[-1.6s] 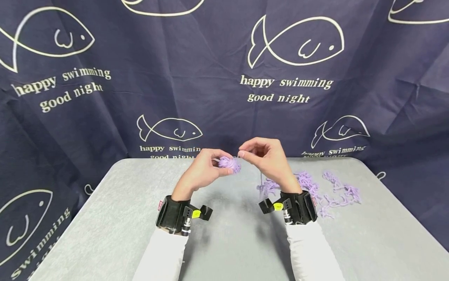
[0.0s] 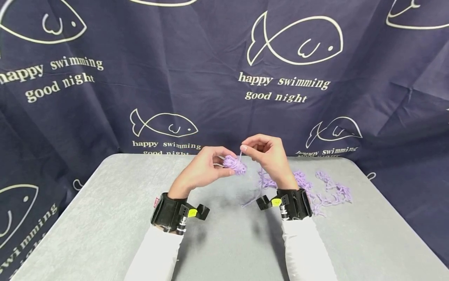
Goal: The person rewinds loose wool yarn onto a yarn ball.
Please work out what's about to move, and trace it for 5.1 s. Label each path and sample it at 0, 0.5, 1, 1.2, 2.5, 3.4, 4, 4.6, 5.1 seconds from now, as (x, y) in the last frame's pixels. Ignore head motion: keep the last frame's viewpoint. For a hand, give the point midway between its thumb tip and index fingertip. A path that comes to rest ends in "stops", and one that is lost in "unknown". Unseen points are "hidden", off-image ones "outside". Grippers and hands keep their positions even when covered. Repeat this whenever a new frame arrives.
purple yarn ball: (234, 165) (234, 148) (222, 147) (228, 161) (221, 142) (229, 145) (209, 130) (220, 150) (236, 170)
left hand: (234, 167) (230, 150) (220, 148) (227, 164) (218, 139) (226, 143) (206, 129) (218, 149) (238, 172)
right hand: (240, 147) (237, 153) (232, 159) (236, 154) (229, 162) (241, 148) (231, 159) (243, 146) (250, 141)

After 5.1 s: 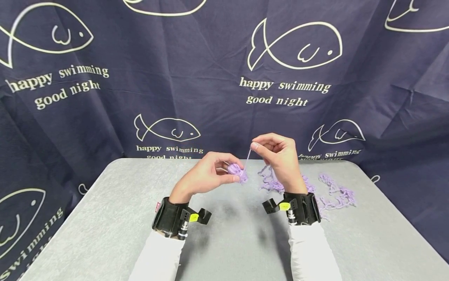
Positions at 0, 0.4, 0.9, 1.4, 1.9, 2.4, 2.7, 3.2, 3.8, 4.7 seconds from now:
purple yarn ball: (237, 173) (241, 169) (223, 139) (222, 149) (236, 174) (240, 164) (227, 143) (214, 137) (230, 168) (230, 146)
left hand: (239, 175) (239, 169) (220, 141) (220, 149) (235, 178) (236, 166) (224, 145) (210, 138) (230, 171) (226, 148)
right hand: (251, 144) (245, 149) (234, 162) (235, 159) (248, 144) (243, 149) (237, 155) (233, 157) (243, 147) (234, 162)

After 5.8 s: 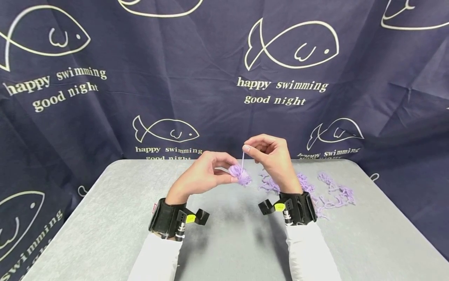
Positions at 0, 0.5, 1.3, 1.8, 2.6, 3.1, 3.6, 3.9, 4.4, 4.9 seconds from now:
purple yarn ball: (240, 175) (236, 157) (221, 145) (218, 146) (211, 142) (234, 175) (240, 173) (229, 149) (218, 143) (231, 166)
left hand: (237, 176) (231, 157) (219, 146) (215, 147) (208, 143) (230, 175) (236, 173) (225, 150) (215, 143) (228, 168)
right hand: (242, 147) (239, 152) (237, 151) (237, 151) (230, 162) (244, 148) (245, 146) (238, 154) (231, 168) (239, 154)

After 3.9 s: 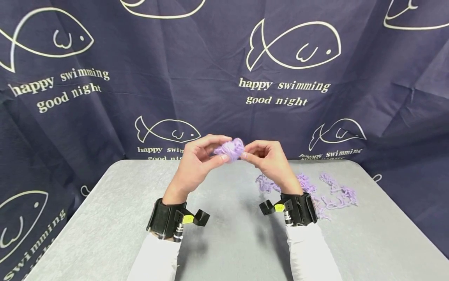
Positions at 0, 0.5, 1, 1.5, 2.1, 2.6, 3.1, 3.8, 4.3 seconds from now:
purple yarn ball: (230, 149) (219, 143) (232, 166) (241, 171) (226, 142) (223, 143) (233, 162) (240, 161) (222, 140)
left hand: (227, 150) (216, 144) (230, 168) (237, 173) (219, 145) (220, 143) (230, 163) (236, 161) (216, 140)
right hand: (239, 155) (232, 169) (240, 154) (242, 150) (232, 161) (230, 165) (244, 150) (243, 150) (230, 166)

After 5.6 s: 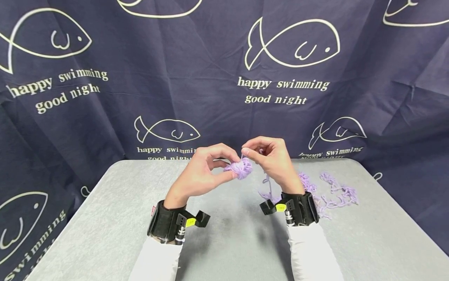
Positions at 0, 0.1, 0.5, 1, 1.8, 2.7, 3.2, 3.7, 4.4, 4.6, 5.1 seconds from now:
purple yarn ball: (240, 168) (240, 164) (225, 141) (222, 148) (241, 171) (222, 137) (217, 137) (223, 145) (242, 168) (240, 160) (221, 139)
left hand: (235, 170) (234, 165) (219, 143) (219, 149) (235, 172) (217, 138) (210, 138) (220, 147) (237, 169) (236, 161) (219, 140)
right hand: (241, 151) (239, 153) (230, 162) (232, 160) (241, 148) (227, 160) (222, 166) (231, 157) (246, 143) (243, 147) (230, 160)

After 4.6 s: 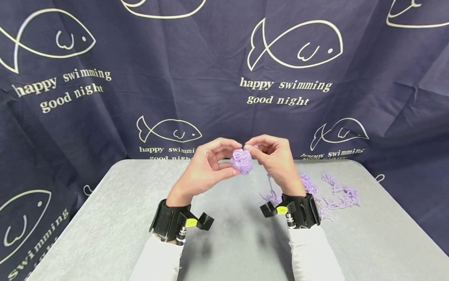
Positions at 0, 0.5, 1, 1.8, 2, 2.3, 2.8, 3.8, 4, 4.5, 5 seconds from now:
purple yarn ball: (241, 161) (223, 140) (226, 149) (239, 165) (233, 148) (223, 140) (224, 148) (236, 154) (227, 143) (224, 142) (233, 160)
left hand: (238, 162) (221, 140) (222, 151) (234, 167) (228, 153) (218, 144) (220, 150) (231, 158) (222, 147) (220, 145) (231, 162)
right hand: (245, 147) (232, 160) (233, 158) (240, 150) (238, 153) (228, 162) (230, 160) (240, 151) (235, 154) (230, 161) (240, 148)

